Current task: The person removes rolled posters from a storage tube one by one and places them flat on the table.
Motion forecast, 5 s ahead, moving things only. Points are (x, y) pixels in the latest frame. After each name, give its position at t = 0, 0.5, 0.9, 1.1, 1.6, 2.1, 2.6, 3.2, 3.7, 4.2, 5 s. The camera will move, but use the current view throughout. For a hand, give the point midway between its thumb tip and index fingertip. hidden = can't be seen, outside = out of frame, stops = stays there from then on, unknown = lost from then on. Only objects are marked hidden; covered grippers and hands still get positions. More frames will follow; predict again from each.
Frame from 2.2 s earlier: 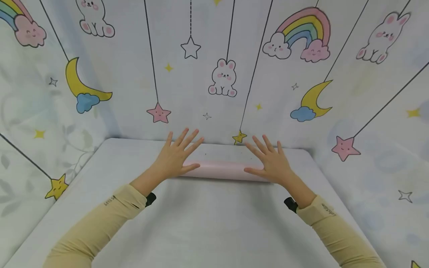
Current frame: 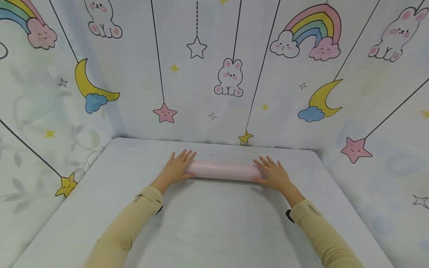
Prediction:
pink storage tube: (225, 171) (225, 171) (225, 171) (225, 171) (226, 171) (228, 174) (236, 178) (243, 183) (248, 186) stops
left hand: (196, 165) (195, 166) (195, 167) (195, 167) (195, 167) (197, 170) (202, 174) (210, 180) (213, 183) stops

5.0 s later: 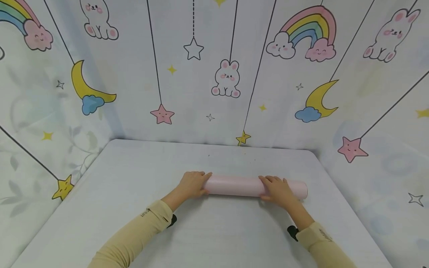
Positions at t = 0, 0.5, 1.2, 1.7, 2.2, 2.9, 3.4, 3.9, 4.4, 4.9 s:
left hand: (211, 184) (211, 184) (210, 184) (206, 182) (189, 178) (188, 181) stops
right hand: (262, 188) (244, 187) stops

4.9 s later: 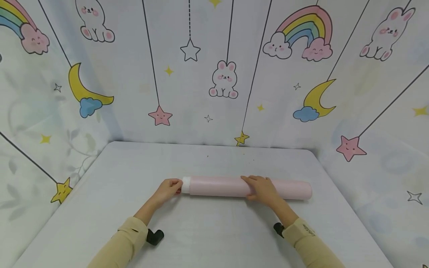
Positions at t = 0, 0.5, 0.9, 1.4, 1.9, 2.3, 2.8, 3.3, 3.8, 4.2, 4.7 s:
pink storage tube: (251, 188) (255, 189) (260, 189) (265, 189) (271, 189) stops
left hand: (184, 184) (180, 184) (178, 184) (176, 183) (175, 183) (175, 184) (175, 183) (193, 176) (205, 187) (202, 185) (201, 190)
right hand: (245, 188) (250, 189) (254, 189) (260, 189) (265, 190) stops

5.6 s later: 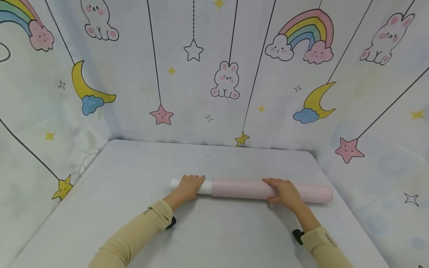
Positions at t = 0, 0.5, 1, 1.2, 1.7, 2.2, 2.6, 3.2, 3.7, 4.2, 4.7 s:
pink storage tube: (273, 191) (281, 192) (292, 194) (296, 195) (296, 192) (296, 184) (300, 178) (309, 177) stops
right hand: (268, 191) (276, 192) (288, 194) (292, 194) (292, 192) (290, 181) (295, 171) (303, 169) (302, 169) (299, 170) (282, 172)

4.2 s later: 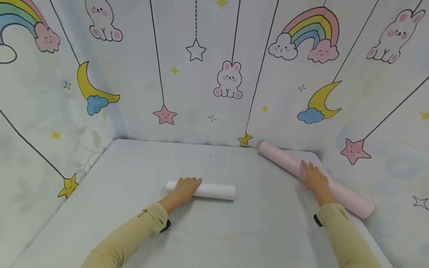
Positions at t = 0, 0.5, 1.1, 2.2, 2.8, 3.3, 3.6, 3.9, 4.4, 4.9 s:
white-backed rolled poster: (201, 191) (202, 191) (202, 191) (215, 191) (217, 192) (217, 192) (217, 190) (218, 188) (220, 189) (219, 197)
left hand: (197, 192) (198, 193) (198, 192) (211, 194) (213, 194) (214, 195) (214, 192) (212, 191) (209, 195) (213, 210)
right hand: (303, 171) (285, 173) (258, 177) (225, 193) (221, 195) (222, 194) (224, 192) (230, 190) (237, 184) (231, 181)

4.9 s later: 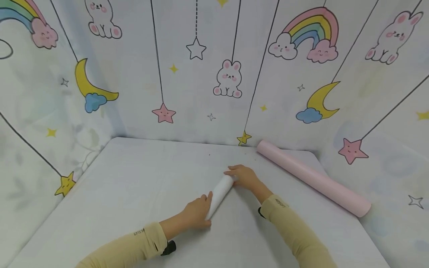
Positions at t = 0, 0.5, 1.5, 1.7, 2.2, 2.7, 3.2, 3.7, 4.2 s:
white-backed rolled poster: (218, 196) (215, 200) (210, 202) (210, 201) (211, 201) (209, 200) (210, 202) stops
left hand: (212, 209) (215, 214) (207, 190) (207, 191) (208, 192) (204, 196) stops
right hand: (230, 180) (219, 180) (214, 178) (214, 177) (216, 177) (205, 180) (203, 190) (205, 192) (207, 195)

